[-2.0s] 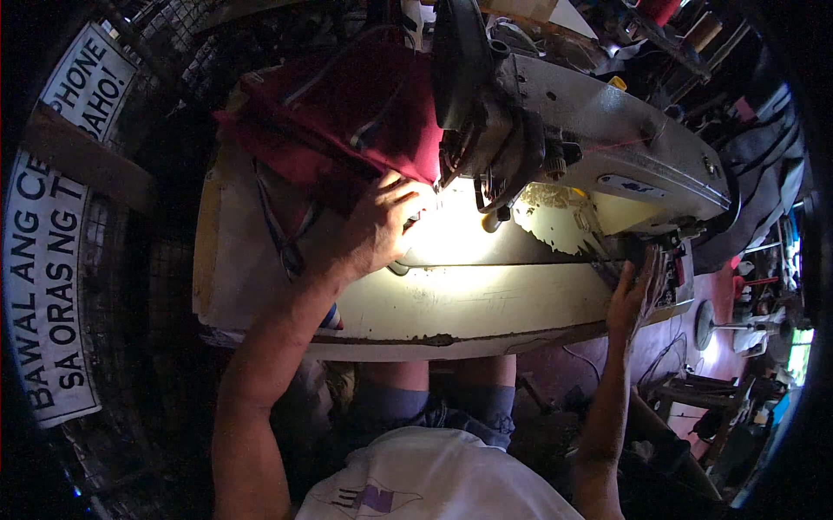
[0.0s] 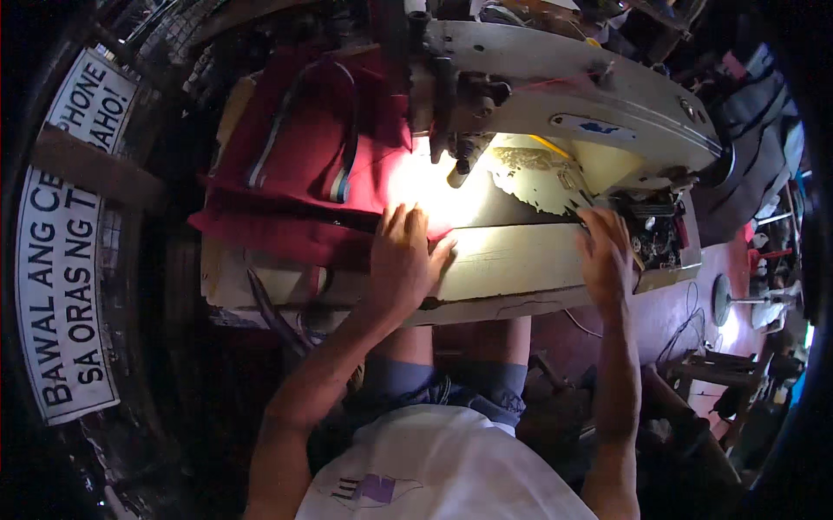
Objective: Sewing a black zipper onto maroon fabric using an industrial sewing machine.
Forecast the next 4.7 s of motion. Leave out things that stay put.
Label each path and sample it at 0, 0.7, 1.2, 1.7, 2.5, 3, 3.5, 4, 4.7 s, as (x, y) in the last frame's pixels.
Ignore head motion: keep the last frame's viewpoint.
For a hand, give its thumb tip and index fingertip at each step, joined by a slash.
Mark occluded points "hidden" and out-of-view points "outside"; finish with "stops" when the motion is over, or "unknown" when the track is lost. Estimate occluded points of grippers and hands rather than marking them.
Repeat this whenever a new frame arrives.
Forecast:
maroon fabric bag with striped straps and black zipper: (312, 169) (321, 162) (321, 158) (322, 155) stops
thread snips with purple handle: (582, 213) (480, 222) (477, 215) (481, 211) (471, 225) stops
left hand: (447, 240)/(426, 206) (438, 213)/(447, 198) (444, 206)/(450, 193) (450, 200)/(451, 194) (446, 215)/(450, 201) (445, 220)/(443, 191) (446, 219)/(445, 189) (438, 201)/(440, 185) (437, 206)/(441, 199)
right hand: (597, 232)/(603, 207) (461, 231)/(480, 202) (455, 217)/(467, 195) (460, 211)/(475, 195) (464, 230)/(477, 209) (464, 230)/(476, 213) (464, 234)/(478, 214) (464, 232)/(475, 213) (457, 229)/(471, 211)

